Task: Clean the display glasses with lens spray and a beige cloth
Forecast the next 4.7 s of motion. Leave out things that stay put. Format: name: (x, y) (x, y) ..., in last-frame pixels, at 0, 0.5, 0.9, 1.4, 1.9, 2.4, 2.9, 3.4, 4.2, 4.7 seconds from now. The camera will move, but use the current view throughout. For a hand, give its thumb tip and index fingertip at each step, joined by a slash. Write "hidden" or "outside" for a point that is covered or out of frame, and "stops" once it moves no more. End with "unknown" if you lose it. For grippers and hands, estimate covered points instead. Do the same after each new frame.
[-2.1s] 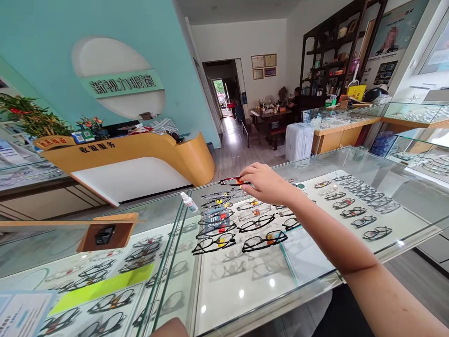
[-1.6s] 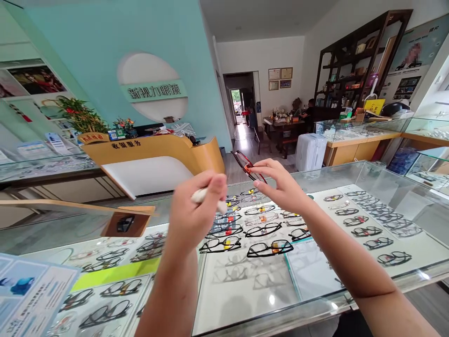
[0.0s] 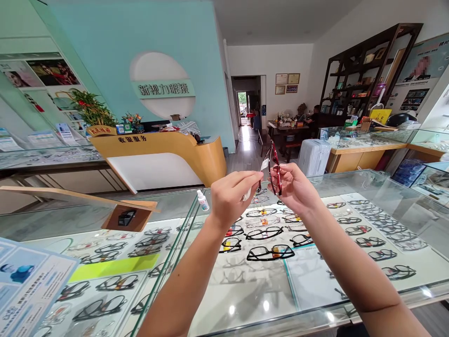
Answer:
dark red framed eyeglasses: (275, 169) (276, 172) (266, 178) (269, 176) (282, 166) (313, 151) (285, 186) (281, 192) (277, 195) (267, 206)
small white spray bottle: (203, 200) (203, 200) (203, 200) (203, 200) (203, 200) (203, 200) (203, 200) (203, 200) (202, 200) (222, 202)
beige cleaning cloth: (246, 195) (222, 178) (212, 173) (220, 175) (237, 184) (243, 205) hidden hidden (184, 227) (184, 227)
left hand: (256, 181)/(264, 178) (232, 162)/(234, 159) (220, 155)/(221, 155) (233, 156)/(231, 154) (251, 166)/(247, 175) (247, 176)/(250, 190) (189, 201)/(192, 207) (204, 206)/(193, 210) (213, 203)/(209, 195) (231, 206)/(219, 199)
right hand: (276, 165)/(279, 167) (277, 171)/(276, 174) (266, 180)/(268, 184) (269, 173)/(272, 178) (285, 159)/(284, 166) (318, 146)/(312, 155) (285, 188)/(290, 189) (281, 192)/(284, 194) (276, 196)/(279, 199) (268, 206)/(272, 208)

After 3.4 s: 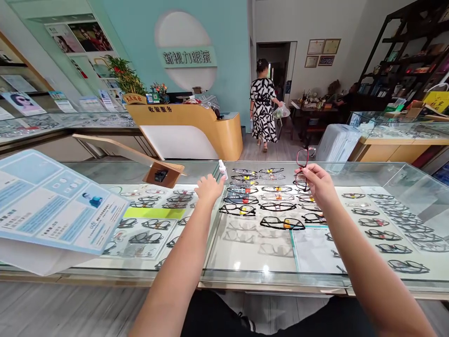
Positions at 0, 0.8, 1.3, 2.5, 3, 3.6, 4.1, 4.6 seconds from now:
dark red framed eyeglasses: (302, 168) (297, 171) (286, 180) (272, 189) (281, 183) stops
small white spray bottle: (223, 170) (222, 169) (243, 171) (259, 186) (267, 191) (218, 171) (222, 176) (222, 176)
beige cleaning cloth: hidden (210, 185) (210, 185) (210, 185) (210, 185) hidden hidden (204, 175)
left hand: (223, 175)/(213, 177) (231, 174)/(228, 166) (250, 176)/(239, 169) (263, 182)/(260, 187) (274, 193)/(268, 194) (224, 173)/(220, 171) (217, 178)/(212, 170) (205, 173)/(202, 173)
right hand: (302, 168)/(304, 172) (296, 171)/(298, 176) (287, 179)/(290, 183) (270, 194)/(274, 197) (281, 183)/(284, 187) stops

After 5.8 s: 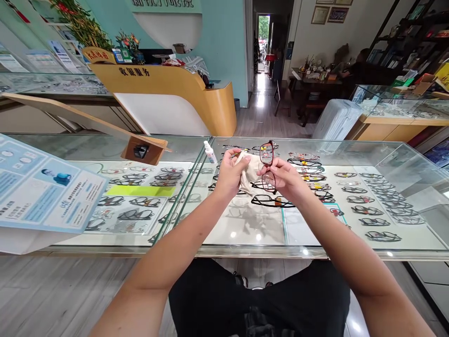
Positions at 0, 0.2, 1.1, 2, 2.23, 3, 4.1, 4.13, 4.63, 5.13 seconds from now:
dark red framed eyeglasses: (268, 167) (268, 168) (288, 159) (278, 159) (276, 160) (268, 165) (268, 167) (268, 167) (273, 163) (266, 166)
beige cleaning cloth: (246, 170) (248, 166) (264, 175) (268, 181) (266, 180) (265, 184) (261, 182) (261, 182) (272, 178) (259, 179)
left hand: (253, 156)/(239, 152) (249, 153)/(234, 152) (260, 166)/(258, 155) (270, 174)/(267, 173) (271, 175)/(267, 172) (279, 178)/(271, 179) (269, 169)/(263, 184) (269, 169)/(263, 184) (281, 185)/(272, 182) (263, 167)/(262, 182)
right hand: (270, 167)/(274, 172) (270, 170)/(273, 173) (292, 159)/(294, 162) (279, 158)/(282, 163) (275, 159)/(279, 164) (271, 163)/(272, 167) (270, 167)/(272, 172) (269, 167)/(272, 172) (275, 162)/(277, 169) (267, 170)/(266, 169)

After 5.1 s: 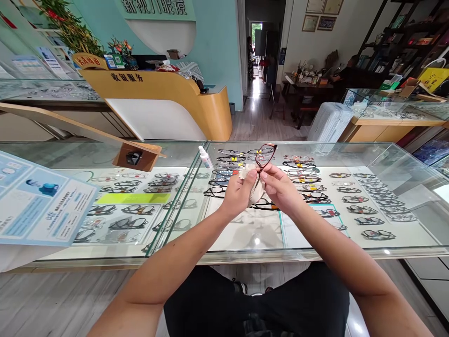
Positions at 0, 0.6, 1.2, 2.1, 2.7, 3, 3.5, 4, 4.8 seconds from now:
dark red framed eyeglasses: (260, 169) (261, 174) (261, 177) (255, 183) (258, 180) (257, 178) (268, 167) (269, 167) (284, 125)
beige cleaning cloth: (253, 183) (247, 176) (247, 179) (245, 184) (247, 181) (246, 176) (242, 171) (233, 177) (211, 117)
left hand: (257, 171)/(258, 185) (244, 157)/(253, 174) (251, 163)/(247, 174) (249, 162)/(245, 180) (262, 175)/(252, 176) (239, 156)/(243, 172) (240, 155)/(239, 154) (230, 148)/(227, 172) (275, 145)/(240, 61)
right hand: (261, 174)/(261, 173) (261, 174)/(263, 178) (260, 178)/(263, 183) (255, 184)/(255, 188) (257, 183)/(259, 188) (258, 179)/(260, 184) (270, 164)/(265, 165) (271, 165)/(272, 173) (289, 110)/(290, 135)

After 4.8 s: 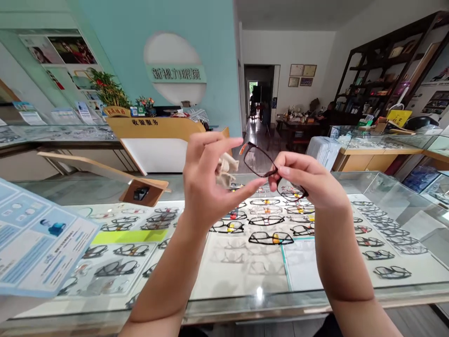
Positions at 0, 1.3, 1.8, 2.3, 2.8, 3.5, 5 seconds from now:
dark red framed eyeglasses: (275, 172) (247, 146) (248, 147) (258, 142) stops
beige cleaning cloth: (226, 169) (201, 162) (206, 161) (208, 163) (208, 163) (209, 162) (211, 159)
left hand: (271, 185)/(245, 138) (239, 156)/(208, 142) (241, 155)/(212, 146) (240, 154)/(226, 141) stops
right hand: (277, 165)/(280, 178) (271, 167)/(285, 144) (273, 159)/(282, 143) (285, 153)/(290, 135) (285, 154)/(289, 138) (284, 154)/(288, 139) (281, 157)/(290, 145)

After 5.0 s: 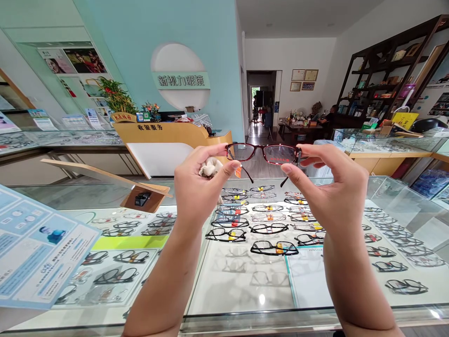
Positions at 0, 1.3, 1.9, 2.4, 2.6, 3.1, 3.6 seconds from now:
dark red framed eyeglasses: (260, 153) (255, 152) (256, 148) (256, 147) (259, 147) (250, 147) (247, 149)
beige cleaning cloth: (211, 168) (200, 170) (207, 166) (207, 168) (209, 170) (215, 167) (210, 173)
left hand: (241, 160)/(229, 146) (235, 161)/(219, 143) (236, 155)/(224, 142) (238, 157)/(223, 142) (240, 160)/(221, 142) (242, 154)/(222, 137) (242, 161)/(203, 143)
right hand: (285, 166)/(294, 153) (277, 165)/(281, 152) (281, 163)/(290, 145) (283, 160)/(289, 141) (282, 161)/(287, 139) (276, 168)/(286, 137) (273, 164)/(283, 132)

